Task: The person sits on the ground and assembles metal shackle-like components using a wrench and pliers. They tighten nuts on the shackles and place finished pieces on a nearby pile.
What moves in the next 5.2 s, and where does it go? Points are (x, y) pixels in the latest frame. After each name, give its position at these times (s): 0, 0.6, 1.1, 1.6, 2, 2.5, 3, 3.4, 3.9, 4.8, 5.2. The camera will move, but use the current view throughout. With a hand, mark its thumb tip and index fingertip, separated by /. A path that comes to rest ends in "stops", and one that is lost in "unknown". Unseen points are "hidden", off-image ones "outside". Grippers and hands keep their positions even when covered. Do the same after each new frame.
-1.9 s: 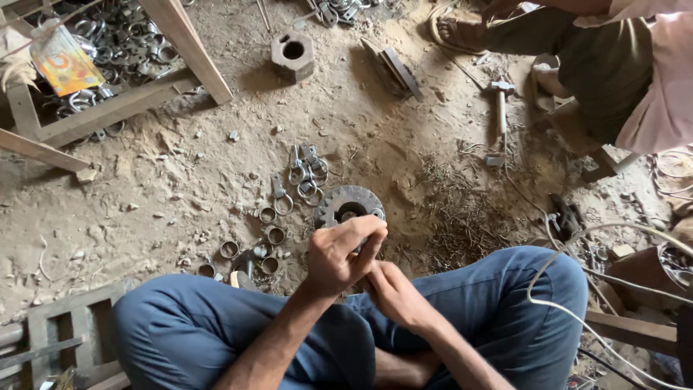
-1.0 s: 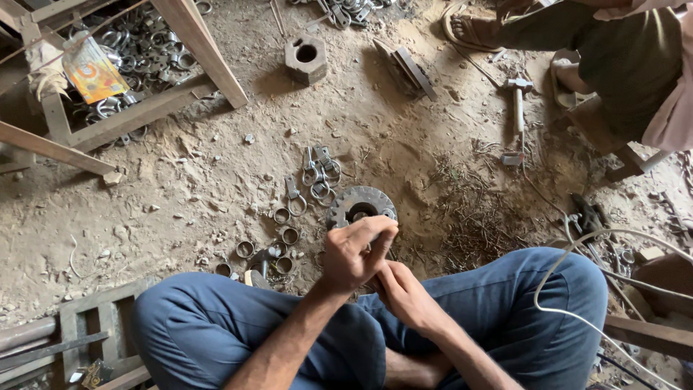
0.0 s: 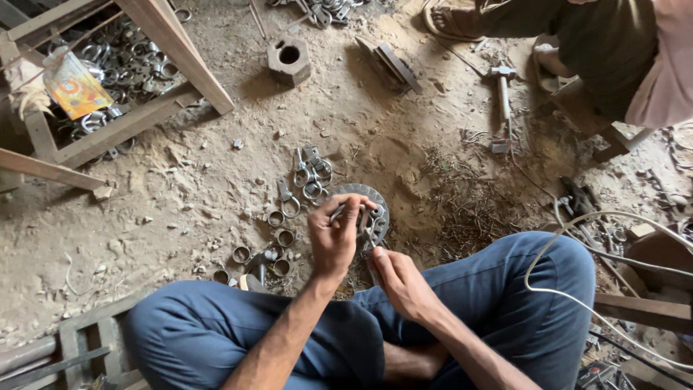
U-shaped metal shackle clamp: (353, 214) (347, 214) (353, 233) (367, 226) (346, 229) (361, 230) (352, 239) (351, 228) (351, 216) (351, 233) hidden
small open-ended wrench: (371, 241) (381, 245) (381, 247) (385, 260) (386, 239) (379, 259) (382, 247) (386, 257) (383, 258) (376, 260) hidden
long steel bolt: hidden (353, 241) hidden hidden hidden hidden hidden hidden hidden (355, 259) hidden
small steel nut: hidden (362, 235) hidden hidden hidden hidden hidden hidden hidden (365, 253) hidden
left hand: (356, 198)/(366, 200) (323, 183)/(345, 192) (372, 215)/(378, 212) (345, 199)/(364, 209) (354, 216)/(361, 209) (334, 199)/(353, 208) (362, 222)/(368, 223) (379, 234)/(381, 235) (334, 199)/(354, 208) (327, 199)/(347, 210) (389, 247)/(393, 240)
right hand: (375, 248)/(376, 277) (388, 257)/(396, 262) (384, 254)/(385, 281) (392, 267)/(411, 266) (395, 252)/(397, 276) (385, 272)/(391, 269) (390, 256)/(395, 282) (386, 266)/(387, 285) (388, 251)/(390, 275) (382, 270)/(389, 275) (392, 272)/(387, 293)

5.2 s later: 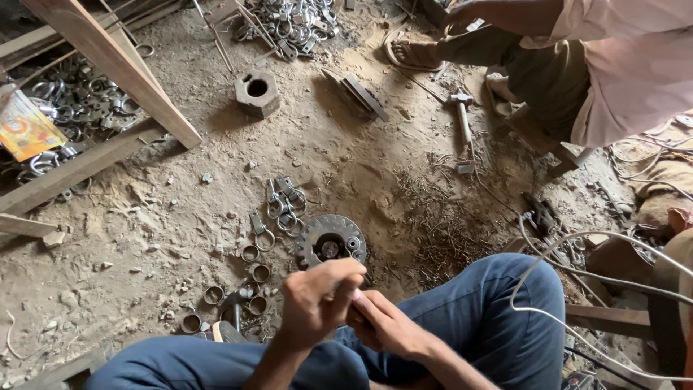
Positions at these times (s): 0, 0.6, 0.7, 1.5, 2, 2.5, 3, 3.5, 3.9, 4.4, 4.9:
U-shaped metal shackle clamp: hidden hidden hidden (306, 250) (323, 258) (333, 263) (311, 247) (333, 280) (315, 253) (317, 263) (326, 253)
small open-ended wrench: hidden hidden hidden (345, 278) (345, 277) (349, 293) (373, 254) (350, 271) (330, 286) (346, 273) (353, 274)
small steel nut: hidden hidden hidden (323, 267) (326, 268) (330, 268) (334, 268) (333, 266) (332, 264) (335, 267) (337, 269)
left hand: (354, 275)/(358, 268) (351, 269)/(351, 256) (352, 268)/(350, 257) (273, 225)/(295, 228) (326, 244)/(340, 244) (311, 231)/(334, 244) (291, 227)/(315, 234) (348, 254)/(353, 249) (281, 233)/(301, 231) (322, 240)/(336, 236) (312, 231)/(334, 237)
right hand: (363, 298)/(360, 320) (357, 293)/(345, 303) (356, 292)/(343, 301) (352, 288)/(362, 306) (351, 288)/(353, 312) (354, 301)/(357, 302) (377, 267)/(371, 278) (362, 296)/(359, 284) (345, 301)/(339, 287) (359, 284)/(347, 291) (361, 287)/(356, 295)

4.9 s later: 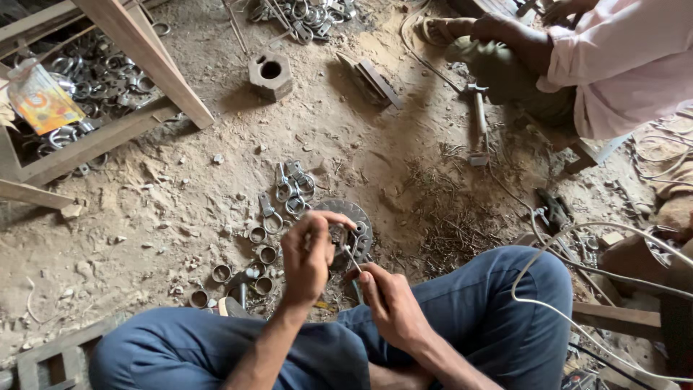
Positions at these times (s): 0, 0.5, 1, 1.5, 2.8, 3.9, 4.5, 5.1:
U-shaped metal shackle clamp: (328, 238) (326, 233) (317, 237) (309, 240) (320, 235) (352, 261) (322, 232) (355, 275)
small open-ended wrench: (354, 261) (351, 262) (345, 268) (338, 273) (360, 259) hidden (342, 262) (357, 304)
long steel bolt: hidden hidden hidden (321, 258) (331, 257) hidden (328, 266) (328, 302)
left hand: (315, 215)/(337, 223) (305, 205)/(323, 216) (382, 278)/(379, 262) (278, 218)/(298, 218) (294, 215)/(320, 218) (394, 289)/(385, 270) (291, 208)/(315, 213) (363, 242)/(372, 266)
right hand: (362, 274)/(356, 282) (364, 277)/(359, 261) (364, 286)/(363, 290) (349, 287)/(354, 292) (367, 270)/(368, 261) (381, 293)/(382, 275) (364, 290)/(354, 260) (374, 319)/(361, 299)

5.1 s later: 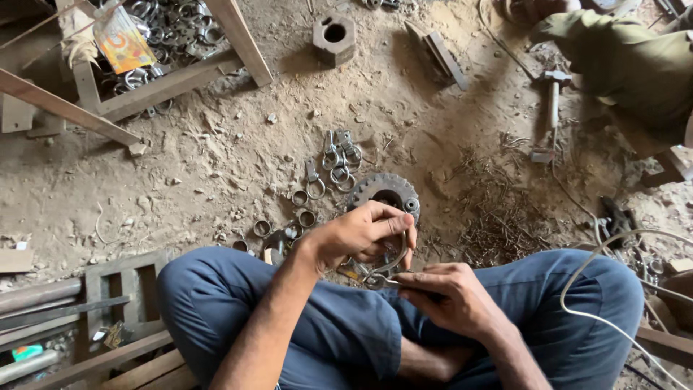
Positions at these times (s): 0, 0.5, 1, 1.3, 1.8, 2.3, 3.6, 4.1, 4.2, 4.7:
U-shaped metal shackle clamp: (394, 251) (375, 216) (372, 231) (379, 241) (389, 254) (380, 238) (390, 230) (388, 226) stops
small open-ended wrench: (390, 281) (403, 251) (391, 255) (393, 250) hidden hidden (435, 255) (432, 249) (432, 251) (430, 243)
long steel bolt: (363, 273) (366, 243) hidden hidden hidden hidden hidden hidden hidden hidden
left hand: (407, 220)/(412, 245) (378, 186)/(388, 203) (391, 216)/(398, 216) (391, 216)/(396, 215) (398, 225)/(401, 246) (394, 229)/(391, 233) (375, 198)/(395, 216) (372, 195)/(391, 210) stops
right hand: (405, 298)/(394, 276) (410, 266)/(409, 242) (400, 264)/(387, 269) (398, 265)/(387, 262) (405, 294)/(399, 277) (382, 282)/(389, 274) (396, 258)/(399, 256) (398, 257)/(398, 250) (399, 260)/(397, 247) (401, 257)/(399, 252)

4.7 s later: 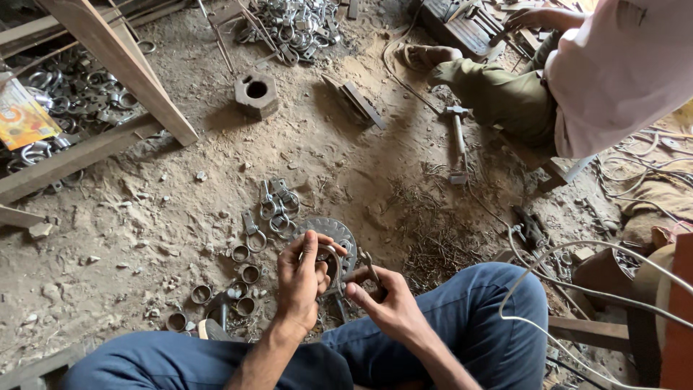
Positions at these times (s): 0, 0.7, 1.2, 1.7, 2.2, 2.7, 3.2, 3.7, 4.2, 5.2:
U-shaped metal shackle clamp: (329, 260) (333, 260) (330, 255) (333, 255) (332, 249) (317, 241) (307, 240) (308, 242) (297, 235) (273, 225)
small open-ended wrench: (371, 271) (370, 273) (372, 262) (378, 261) (387, 255) (396, 248) (386, 206) (346, 209) (366, 181) hidden
long steel bolt: hidden hidden hidden (337, 287) (339, 282) (327, 271) (319, 269) (320, 273) (310, 263) (292, 250)
small steel nut: hidden hidden hidden (354, 282) (356, 272) (359, 246) (362, 222) hidden hidden hidden
left hand: (310, 235)/(328, 245) (312, 234)/(330, 243) (314, 229)/(332, 240) (316, 228)/(337, 237) (312, 225)/(332, 234) (290, 224)/(311, 228) (280, 227)/(297, 226) (282, 228)/(299, 229) (267, 227)/(285, 223) (241, 219)/(257, 213)
right hand: (346, 289)/(345, 285) (348, 293)/(350, 283) (352, 283)/(350, 279) (355, 282)/(354, 274) (359, 280)/(361, 264) (371, 261)/(372, 249) (366, 228)/(365, 212) (338, 228)/(335, 209) (373, 191)/(359, 183) (309, 252)/(313, 243)

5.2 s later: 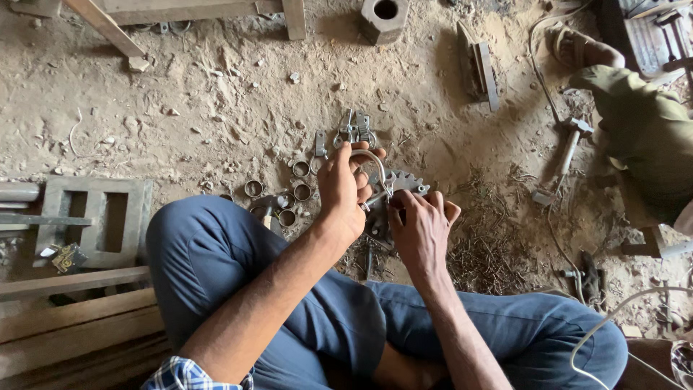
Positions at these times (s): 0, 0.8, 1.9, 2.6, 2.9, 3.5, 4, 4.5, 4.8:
U-shaped metal shackle clamp: (372, 166) (370, 159) (403, 195) (393, 197) (394, 198) (396, 199) (402, 192) (356, 181) (363, 176)
long steel bolt: (377, 198) (374, 189) (409, 215) (407, 221) (407, 221) (402, 222) (386, 229) (388, 206) (388, 206)
left hand: (346, 145)/(364, 146) (341, 140)/(361, 142) (382, 175)/(400, 166) (406, 198)/(403, 177) (393, 214)/(400, 181) (396, 211)/(401, 188) (403, 192)/(401, 183) (365, 183)/(348, 159) (366, 178)/(352, 157)
right hand: (390, 208)/(397, 201) (398, 232)/(405, 222) (401, 234)/(430, 198) (402, 232)/(422, 206) (400, 233)/(423, 206) (396, 237)/(424, 202) (387, 245)/(393, 216) (427, 231)/(429, 254) (389, 243)/(405, 258)

